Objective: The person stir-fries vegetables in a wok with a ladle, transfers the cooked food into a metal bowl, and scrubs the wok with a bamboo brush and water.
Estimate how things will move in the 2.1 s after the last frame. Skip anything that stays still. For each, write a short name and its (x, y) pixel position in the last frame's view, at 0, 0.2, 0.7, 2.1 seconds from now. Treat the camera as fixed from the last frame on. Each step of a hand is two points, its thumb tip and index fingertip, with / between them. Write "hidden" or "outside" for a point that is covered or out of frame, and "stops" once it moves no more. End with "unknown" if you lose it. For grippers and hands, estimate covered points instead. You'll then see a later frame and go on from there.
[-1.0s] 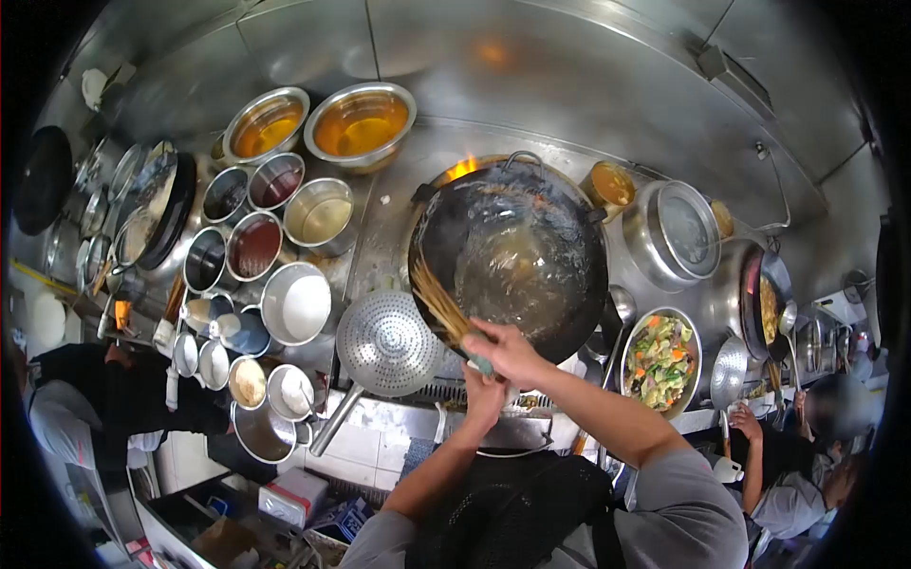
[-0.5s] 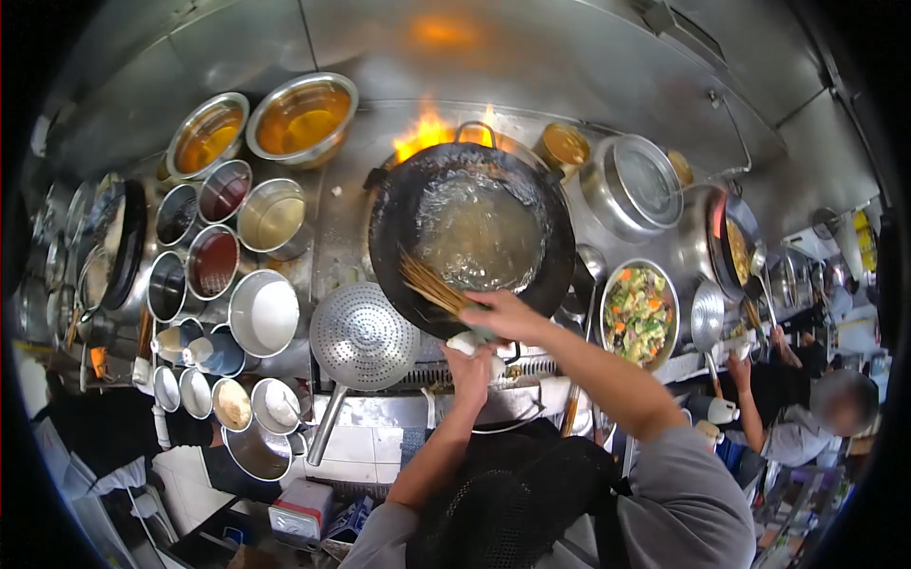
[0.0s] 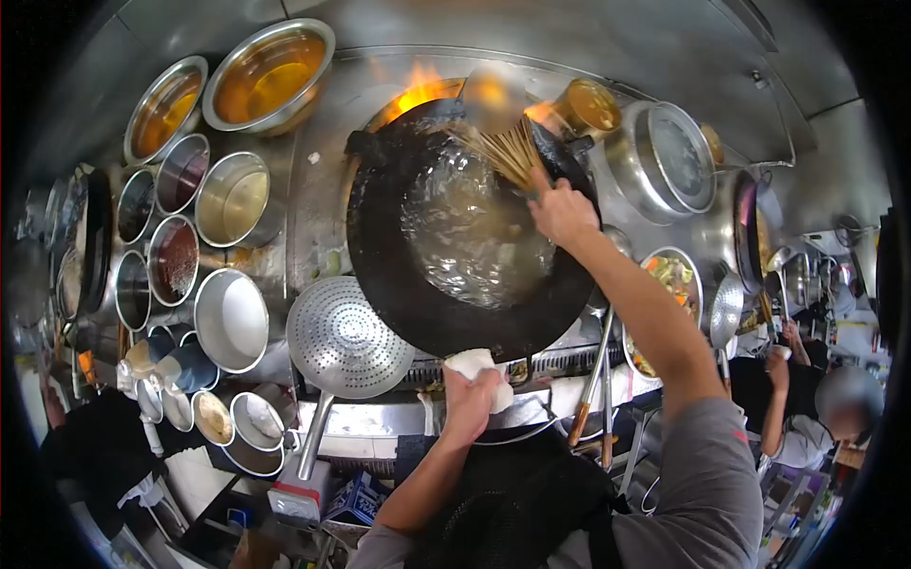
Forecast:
bamboo wok brush: (512, 159) (441, 186) (555, 270) (580, 217)
large black wok: (473, 235) (476, 231) (491, 232) (486, 225)
right hand: (538, 211)/(545, 179) (464, 240)/(477, 210) (579, 301)/(576, 273) (604, 257)/(600, 229)

